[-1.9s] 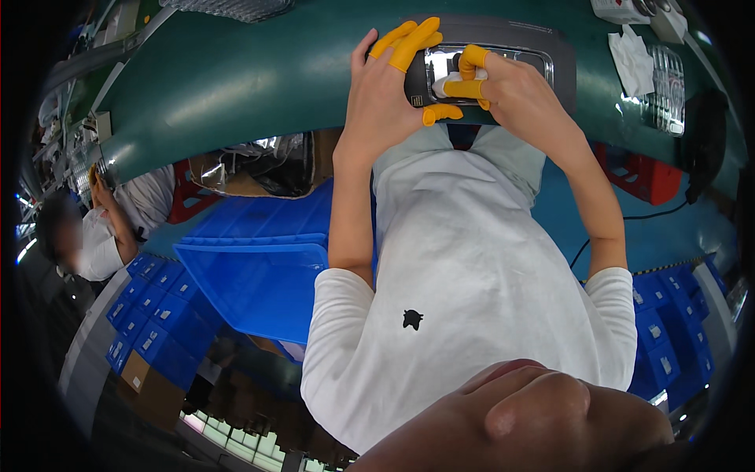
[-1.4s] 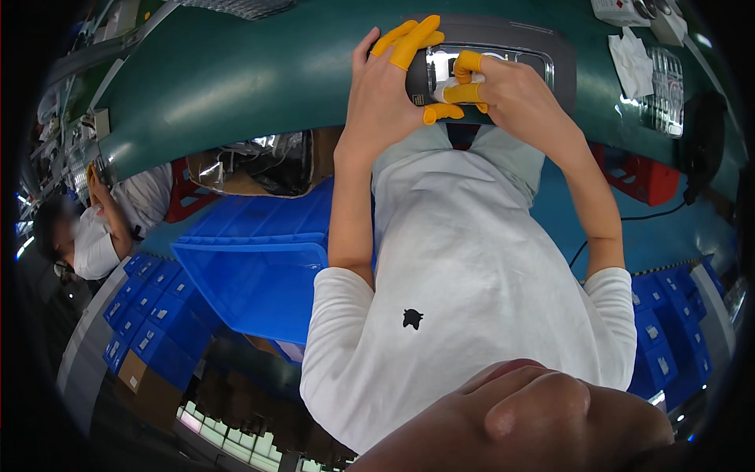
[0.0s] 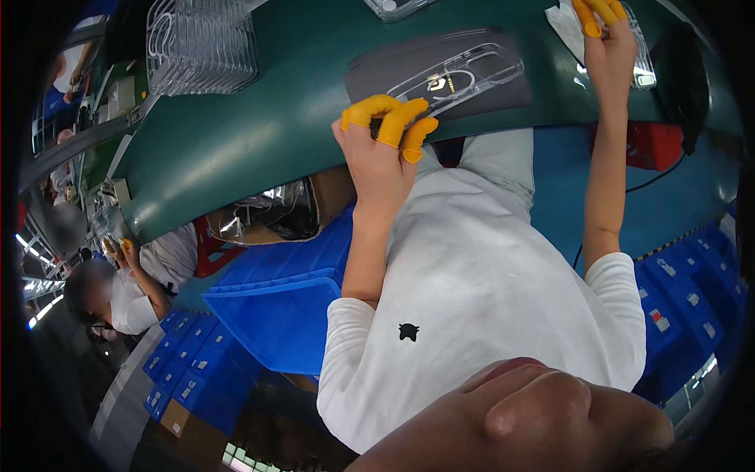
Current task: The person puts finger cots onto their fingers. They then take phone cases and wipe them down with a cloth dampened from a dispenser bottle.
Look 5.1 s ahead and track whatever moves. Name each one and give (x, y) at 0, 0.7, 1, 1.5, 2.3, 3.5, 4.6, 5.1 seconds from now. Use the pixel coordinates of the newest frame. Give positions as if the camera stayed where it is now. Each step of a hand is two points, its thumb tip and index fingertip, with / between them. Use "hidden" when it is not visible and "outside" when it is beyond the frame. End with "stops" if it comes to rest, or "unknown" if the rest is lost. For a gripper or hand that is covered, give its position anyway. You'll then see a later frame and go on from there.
clear phone case with white ring: (454, 80) (433, 69) (440, 65) (440, 67) (438, 71) (438, 70) (445, 70) (447, 76)
white wiping cloth: (580, 5) (487, 38) (408, 116) (425, 113) (460, 54) (445, 32) (542, 95) (524, 127)
left hand: (426, 124)/(420, 107) (429, 126)/(373, 66) (433, 123)/(379, 67) (431, 118)/(380, 66) (440, 119)/(377, 61) (438, 115)/(377, 56) (443, 118)/(382, 60) (454, 126)/(370, 75)
right hand: (588, 21)/outside (526, 56)/(502, 29) (452, 132)/(412, 118) (468, 125)/(438, 115) (491, 82)/(460, 64) (456, 58)/(453, 46) (559, 96)/(537, 77) (533, 144)/(530, 122)

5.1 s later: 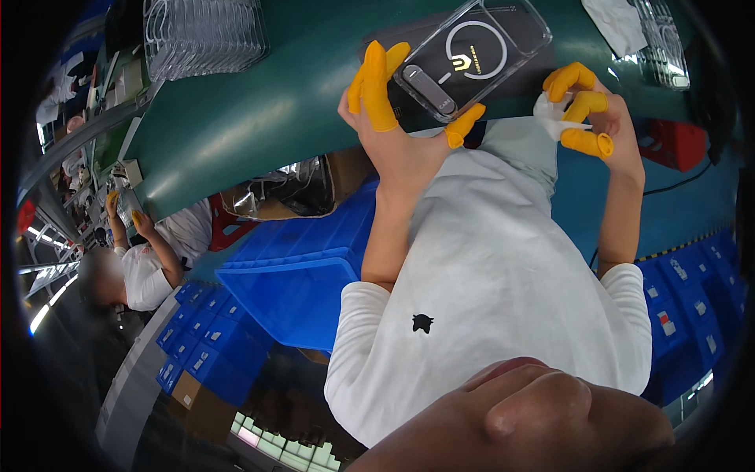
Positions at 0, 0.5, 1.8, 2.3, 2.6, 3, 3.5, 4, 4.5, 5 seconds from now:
clear phone case with white ring: (473, 54) (514, 83) (483, 74) (519, 88) (512, 81) (494, 70) (480, 64) (458, 51) (508, 72) (491, 86)
white wiping cloth: (553, 116) (496, 109) (502, 185) (468, 100) (497, 136) (523, 132) (521, 138) (512, 142) (534, 95) (565, 58)
left hand: (478, 109)/(386, 51) (513, 148)/(405, 62) (488, 134)/(362, 56) (512, 148)/(428, 60) (498, 137)/(410, 56) (496, 136)/(361, 55) (485, 127)/(338, 57) (479, 102)/(323, 38) (506, 125)/(390, 45) (494, 145)/(364, 78)
right hand: (563, 135)/(560, 110) (514, 112)/(484, 88) (522, 185)/(504, 168) (514, 127)/(488, 106) (526, 156)/(509, 137) (548, 149)/(538, 133) (548, 154)/(533, 136) (536, 154)/(522, 139) (565, 121)/(543, 99) (587, 83)/(578, 56)

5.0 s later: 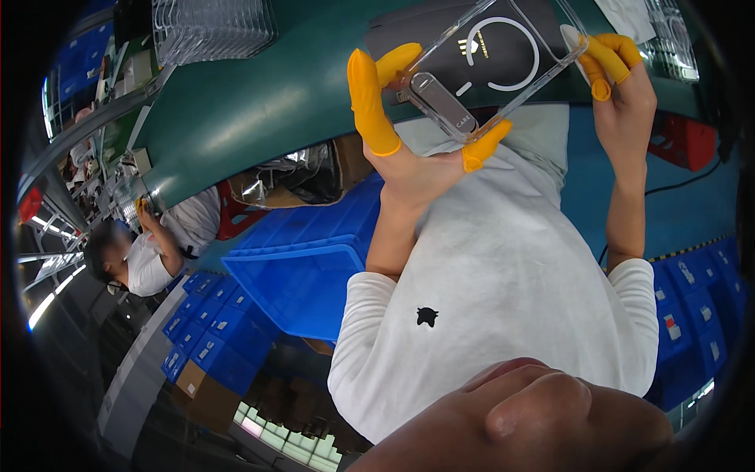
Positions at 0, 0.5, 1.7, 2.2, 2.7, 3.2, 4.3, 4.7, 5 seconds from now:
clear phone case with white ring: (495, 60) (461, 64) (143, 29) (172, 2) (172, 1) (167, 8) stops
clear phone case with white ring: hidden hidden outside outside outside outside (482, 49) (481, 48) (475, 47)
white wiping cloth: (573, 42) (539, 34) (561, 5) (555, 3) (554, 3) (554, 4) outside outside (478, 33)
left hand: (501, 126)/(365, 50) (471, 132)/(341, 77) (205, 15)/(105, 86) outside/(170, 43) (203, 0)/(173, 45) outside (475, 94)/(420, 22) (473, 96)/(418, 26) (468, 94)/(414, 25)
right hand: (596, 68)/(587, 41) (566, 58)/(556, 31) (566, 10)/outside stops

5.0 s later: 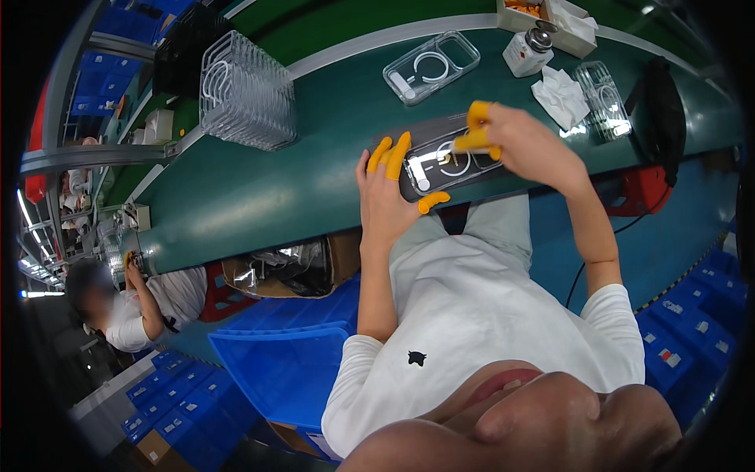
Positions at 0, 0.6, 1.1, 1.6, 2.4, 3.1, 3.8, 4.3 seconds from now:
white wiping cloth: (455, 146) (469, 173) (477, 172) (472, 145) (423, 169) (470, 161) (467, 180) (447, 184)
right hand: (497, 140)/(470, 130) (497, 167)/(484, 166) (504, 165)/(494, 163) (498, 153)/(489, 147) (460, 172)/(448, 164) (493, 160)/(475, 155) (495, 175)/(480, 171) (476, 177)/(461, 171)

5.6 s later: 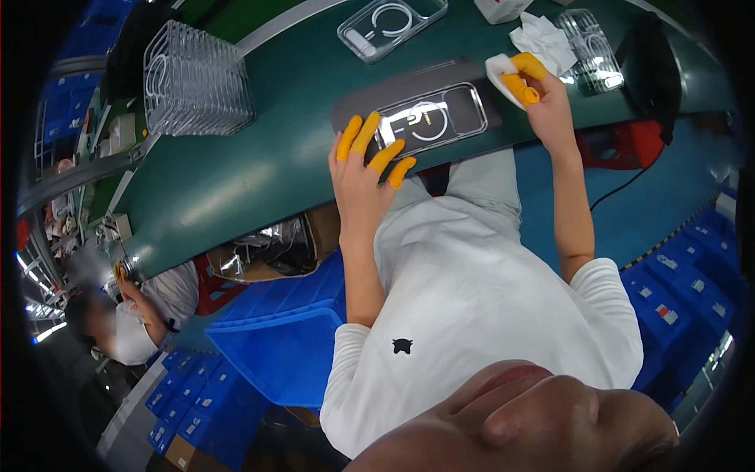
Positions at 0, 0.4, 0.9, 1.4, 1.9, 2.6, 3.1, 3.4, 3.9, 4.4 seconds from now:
clear phone case with white ring: (429, 120) (442, 106) (428, 107) (429, 112) (426, 106) (427, 106) (424, 105) (426, 106) (442, 106) (451, 115)
white wiping cloth: (501, 76) (565, 54) outside outside (423, 137) (393, 149) (394, 143) (376, 114) (402, 92) (483, 94)
left hand: (411, 163)/(398, 135) (399, 135)/(394, 125) (397, 122)/(366, 93) (414, 161)/(372, 109) (417, 154)/(368, 101) (417, 156)/(372, 103) (417, 155)/(371, 102) (418, 151)/(363, 97) (431, 141)/(387, 77) (436, 149)/(398, 84)
right hand: (512, 83)/(502, 68) (580, 52)/(566, 33) outside outside (449, 139)/(422, 124) (432, 155)/(416, 143) (431, 146)/(412, 137) (412, 117)/(387, 109) (433, 105)/(407, 91) (498, 111)/(489, 97)

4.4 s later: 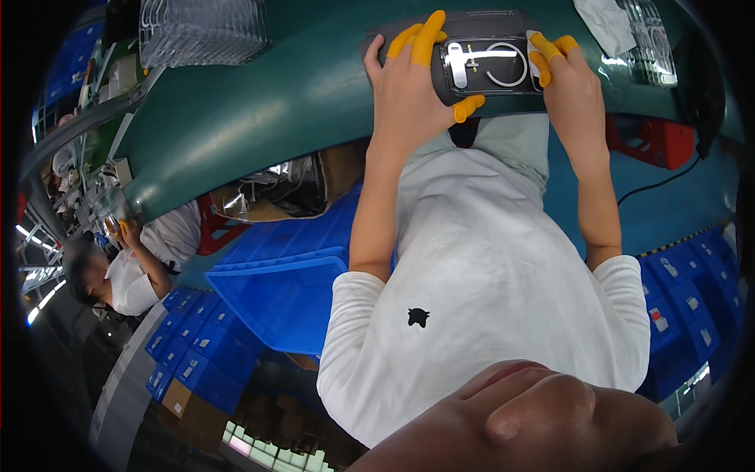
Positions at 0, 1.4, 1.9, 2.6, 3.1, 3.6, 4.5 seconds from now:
clear phone case with white ring: (500, 65) (490, 51) (481, 48) (498, 59) (483, 53) (469, 48) (467, 47)
white wiping cloth: (534, 51) (590, 76) (602, 72) (445, 80) (458, 86) (547, 71) (517, 45)
left hand: (476, 99)/(444, 21) (480, 101)/(429, 22) (473, 104)/(359, 37) (489, 115)/(412, 42) unknown
right hand: (548, 72)/(541, 55) (611, 74)/(593, 50) (641, 73)/(622, 42) (478, 112)/(454, 79) (493, 116)/(467, 84) (560, 92)/(554, 66) (550, 68)/(549, 47)

